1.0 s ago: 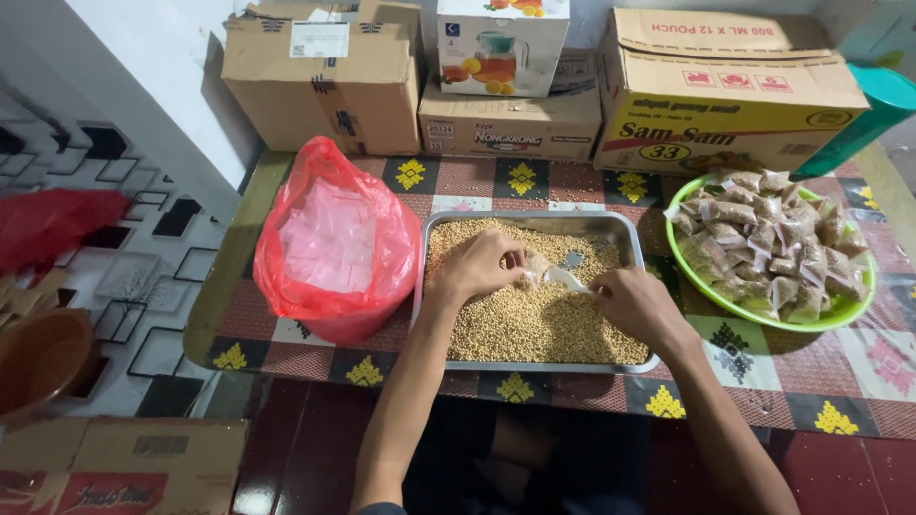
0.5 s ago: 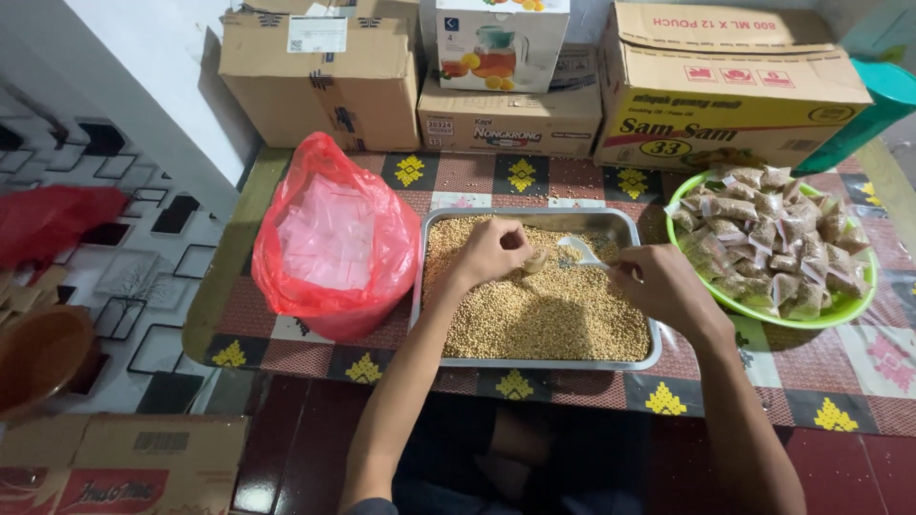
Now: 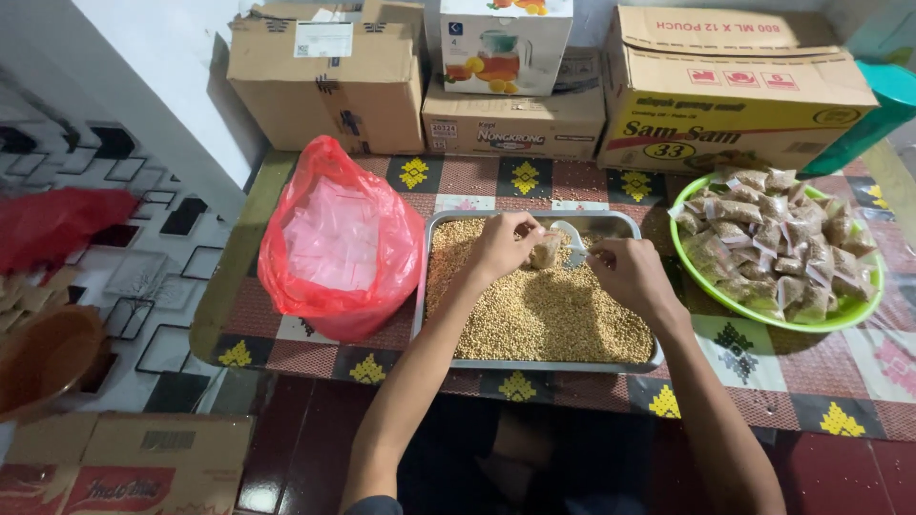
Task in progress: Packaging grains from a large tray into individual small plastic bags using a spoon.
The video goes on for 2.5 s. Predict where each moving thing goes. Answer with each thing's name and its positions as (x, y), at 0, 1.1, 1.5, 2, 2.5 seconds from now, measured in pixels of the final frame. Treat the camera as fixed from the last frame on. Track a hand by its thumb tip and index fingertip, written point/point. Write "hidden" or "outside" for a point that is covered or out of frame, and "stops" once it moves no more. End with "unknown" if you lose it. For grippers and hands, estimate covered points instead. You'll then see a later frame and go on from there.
white plastic spoon: (572, 242) (575, 252) (576, 239) (598, 208) (598, 218)
left hand: (537, 235)/(541, 236) (559, 256)/(554, 209) (562, 257)/(557, 200) (570, 270)/(559, 199) (569, 270)/(563, 198)
right hand: (587, 264)/(587, 256) (589, 279)/(589, 272) (591, 270)/(590, 258) (589, 249)/(598, 236) (576, 238)/(588, 234)

